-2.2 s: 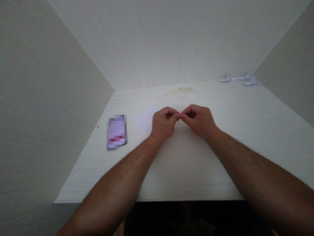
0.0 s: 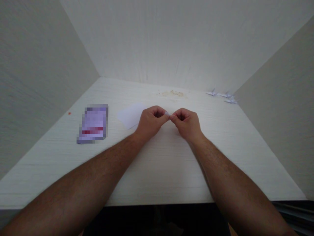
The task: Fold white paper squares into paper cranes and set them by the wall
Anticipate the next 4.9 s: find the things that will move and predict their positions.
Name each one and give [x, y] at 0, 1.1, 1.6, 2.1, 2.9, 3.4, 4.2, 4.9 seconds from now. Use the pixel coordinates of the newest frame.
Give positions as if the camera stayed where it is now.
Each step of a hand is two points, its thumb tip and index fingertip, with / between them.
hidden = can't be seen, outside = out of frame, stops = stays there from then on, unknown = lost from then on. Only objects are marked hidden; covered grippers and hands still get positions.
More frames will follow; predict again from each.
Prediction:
left hand: [171, 116]/[166, 117] [170, 113]/[169, 115] [170, 113]/[167, 117] [169, 112]/[167, 116] [170, 112]/[167, 115] [169, 115]/[170, 112] [171, 114]/[170, 110] [167, 117]/[170, 109]
right hand: [170, 116]/[174, 120] [172, 117]/[175, 121] [171, 117]/[174, 121] [173, 113]/[175, 117] [176, 112]/[176, 112] [178, 114]/[174, 114] [176, 117]/[172, 112] [168, 120]/[168, 120]

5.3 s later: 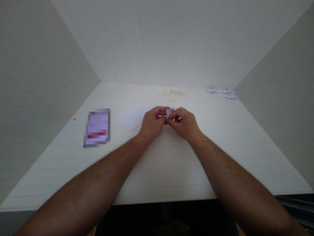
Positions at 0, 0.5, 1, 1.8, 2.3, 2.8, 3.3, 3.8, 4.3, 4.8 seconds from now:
right hand: [169, 120]/[170, 121] [170, 119]/[171, 122] [170, 119]/[171, 122] [171, 120]/[172, 121] [171, 120]/[173, 121] [173, 120]/[174, 121] [171, 120]/[173, 121] [178, 115]/[178, 116] [176, 114]/[177, 116] [171, 116]/[171, 117]

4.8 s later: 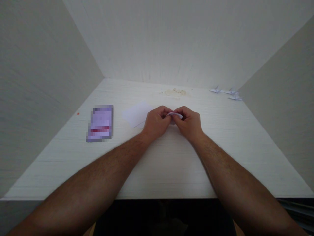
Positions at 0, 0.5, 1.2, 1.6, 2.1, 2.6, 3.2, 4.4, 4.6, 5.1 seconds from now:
partly folded white paper crane: [174, 116] [176, 115] [175, 115] [170, 113] [174, 110] [174, 117] [173, 117] [172, 114] [173, 114] [172, 112]
left hand: [172, 116]/[173, 113] [174, 120]/[178, 112] [173, 119]/[175, 110] [166, 115]/[169, 108] [171, 112]/[172, 103] [173, 118]/[170, 117] [173, 117]/[169, 117] [170, 115]/[168, 117] [170, 115]/[169, 116] [168, 113]/[167, 114]
right hand: [174, 115]/[173, 116] [179, 115]/[178, 115] [182, 113]/[178, 112] [184, 118]/[178, 110] [179, 114]/[178, 113] [175, 117]/[176, 117] [175, 117]/[177, 119] [173, 117]/[176, 115] [173, 116]/[177, 117] [176, 112]/[182, 114]

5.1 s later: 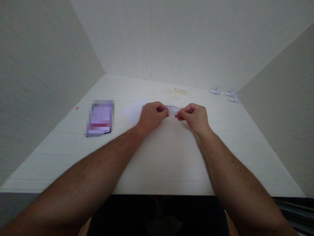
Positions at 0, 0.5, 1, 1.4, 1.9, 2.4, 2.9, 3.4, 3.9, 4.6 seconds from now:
left hand: [168, 111]/[167, 112] [175, 114]/[173, 114] [174, 112]/[173, 106] [173, 111]/[173, 105] [173, 111]/[171, 113] [175, 111]/[170, 112] [175, 111]/[170, 114] [175, 112]/[169, 116] [174, 111]/[170, 116] [178, 112]/[170, 117]
right hand: [176, 111]/[182, 113] [172, 112]/[177, 104] [173, 112]/[177, 107] [173, 111]/[176, 110] [173, 113]/[174, 113] [172, 112]/[178, 117] [171, 113]/[177, 118] [171, 112]/[178, 118] [172, 110]/[177, 113] [173, 110]/[176, 113]

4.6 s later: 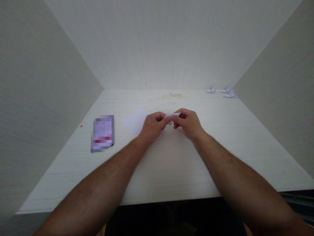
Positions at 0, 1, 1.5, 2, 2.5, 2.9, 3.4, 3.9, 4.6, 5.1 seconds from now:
right hand: [169, 117]/[173, 118] [175, 111]/[175, 111] [175, 111]/[177, 111] [176, 113]/[179, 111] [179, 115]/[180, 113] [174, 112]/[175, 113] [174, 111]/[175, 114] [175, 111]/[175, 113] [171, 116]/[173, 118] [174, 113]/[179, 118]

